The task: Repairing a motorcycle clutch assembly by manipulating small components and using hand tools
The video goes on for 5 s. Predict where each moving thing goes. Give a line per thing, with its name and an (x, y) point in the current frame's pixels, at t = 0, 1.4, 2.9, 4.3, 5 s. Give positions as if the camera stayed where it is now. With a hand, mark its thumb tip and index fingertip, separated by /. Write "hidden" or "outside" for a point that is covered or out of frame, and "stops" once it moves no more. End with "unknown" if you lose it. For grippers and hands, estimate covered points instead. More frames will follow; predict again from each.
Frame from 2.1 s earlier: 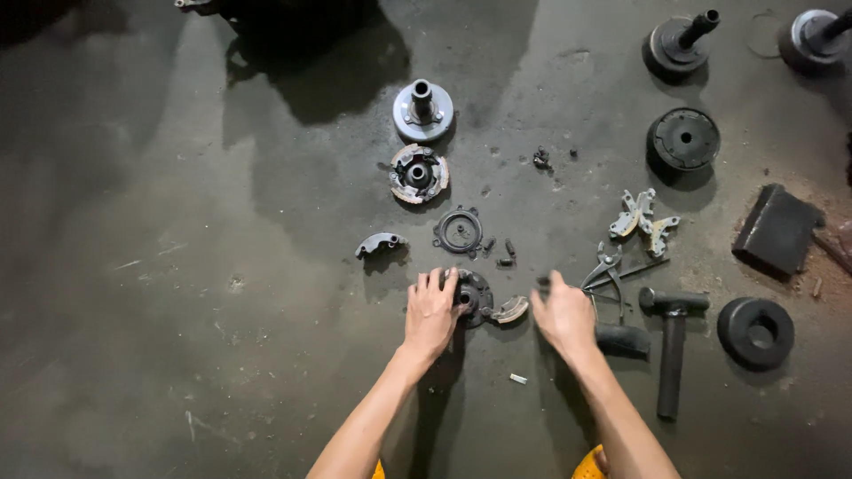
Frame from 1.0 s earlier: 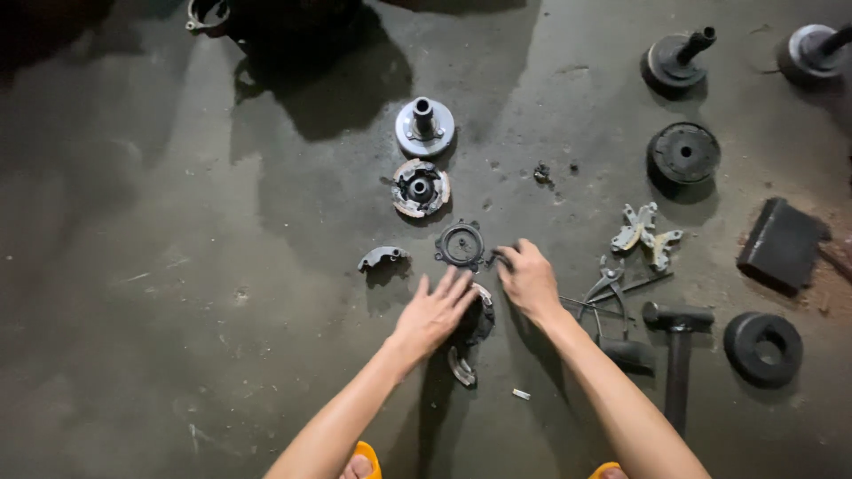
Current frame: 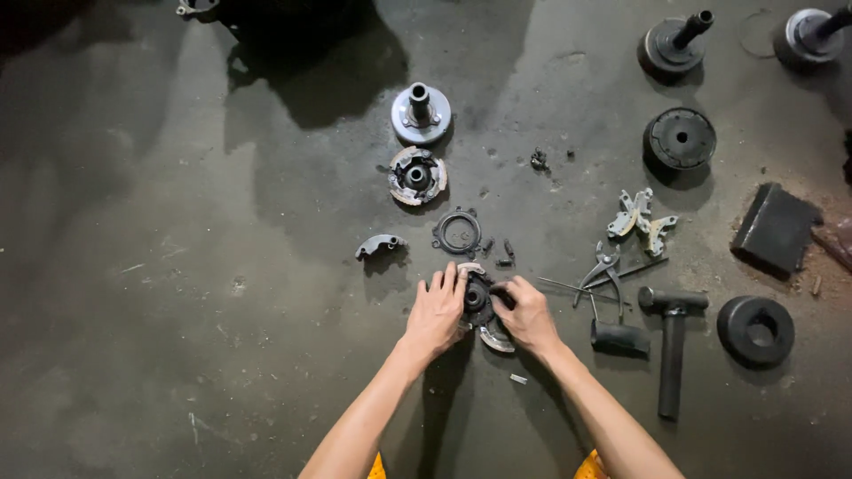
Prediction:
round centrifugal clutch assembly with shoes: (475, 301) (473, 303) (523, 333) (507, 303) (460, 293)
left hand: (457, 321)/(462, 270) (462, 335)/(468, 268) (525, 374)/(538, 299) (515, 355)/(499, 260) (457, 328)/(467, 269)
right hand: (493, 300)/(495, 292) (499, 304)/(504, 285) (556, 305)/(508, 300) (508, 342)/(511, 264) (507, 267)/(511, 255)

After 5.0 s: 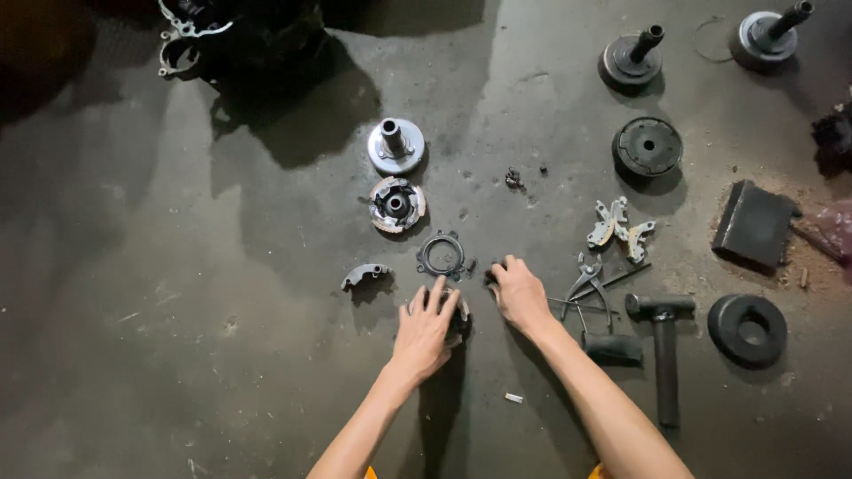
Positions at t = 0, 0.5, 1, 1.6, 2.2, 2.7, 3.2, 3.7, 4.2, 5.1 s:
metal pliers: (588, 278) (588, 278) (589, 277) (546, 307) (496, 329) (479, 343) stops
small dark coil spring: (490, 277) (473, 310) (458, 308) (439, 295) (437, 302) (439, 301) (437, 302) (442, 301) (446, 309) hidden
left hand: (446, 351)/(452, 292) (469, 320)/(462, 301) (455, 318)/(455, 310) (438, 302)/(435, 291) (434, 307)/(439, 292) (435, 308)/(440, 294) (432, 307)/(435, 294) (435, 309)/(440, 295) (442, 315)/(445, 299) (451, 324)/(459, 318)
right hand: (493, 287)/(496, 275) (485, 315)/(485, 310) (580, 263)/(606, 264) (530, 321)/(546, 333) (496, 336)/(482, 352) (477, 359)/(486, 376) (476, 365)/(471, 361) (478, 351)/(475, 371) (476, 356)/(486, 372) (470, 360)/(484, 375)

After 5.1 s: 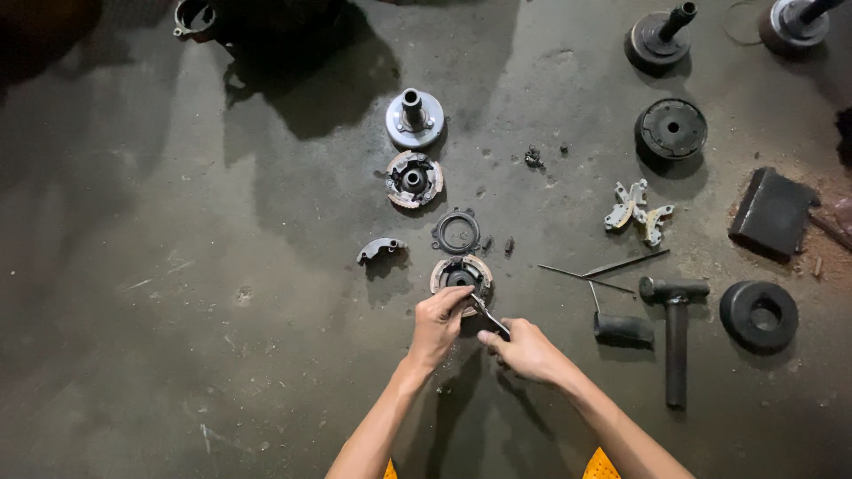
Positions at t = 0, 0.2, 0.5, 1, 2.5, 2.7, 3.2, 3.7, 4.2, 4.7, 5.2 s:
metal pliers: (493, 321) (493, 322) (493, 324) (490, 324) (482, 324) (482, 323) (487, 328) (490, 330) (501, 303) (499, 276) (538, 306)
left hand: (465, 301)/(474, 295) (468, 299)/(476, 294) (466, 296)/(478, 294) (463, 297)/(474, 291) (454, 300)/(464, 293) (454, 304)/(466, 297) (462, 300)/(472, 296) (462, 302)/(477, 298) (471, 325)/(467, 317) (439, 315)/(439, 313) (465, 307)/(459, 303)
right hand: (482, 337)/(495, 352) (480, 339)/(489, 352) (483, 340)/(489, 354) (480, 336)/(482, 355) (482, 333)/(498, 357) (483, 331)/(498, 358) (473, 350)/(483, 358) (481, 347)/(490, 362) (483, 326)/(485, 327) (491, 293)/(491, 292) (540, 317)/(540, 306)

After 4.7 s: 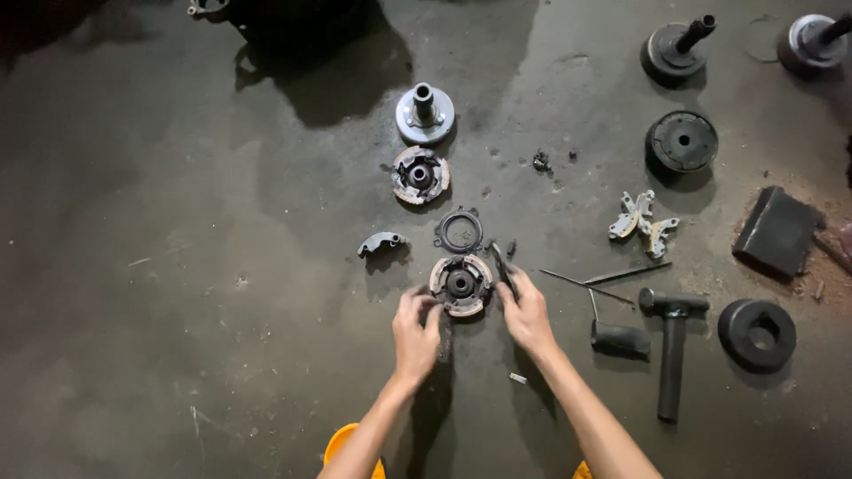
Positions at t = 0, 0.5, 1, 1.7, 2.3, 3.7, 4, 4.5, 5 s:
metal pliers: (505, 273) (542, 305) (522, 288) (548, 290) (549, 324) (498, 303) (499, 302) (499, 310) (496, 317)
small dark coil spring: (489, 245) (489, 245) (489, 245) (489, 245) (478, 234) (478, 272) hidden hidden hidden
left hand: (442, 308)/(443, 306) (468, 302)/(463, 297) (475, 303)/(471, 295) (471, 275)/(472, 266) (473, 243)/(478, 232) (467, 279)/(481, 272) (471, 283)/(484, 273) (473, 284)/(492, 275) (458, 279)/(468, 258)
right hand: (496, 289)/(495, 288) (543, 316)/(544, 306) (502, 278)/(502, 279) (534, 286)/(532, 278) (534, 333)/(530, 324) (494, 315)/(510, 342) (487, 319)/(502, 336) (479, 328)/(492, 335) (497, 331)/(503, 354)

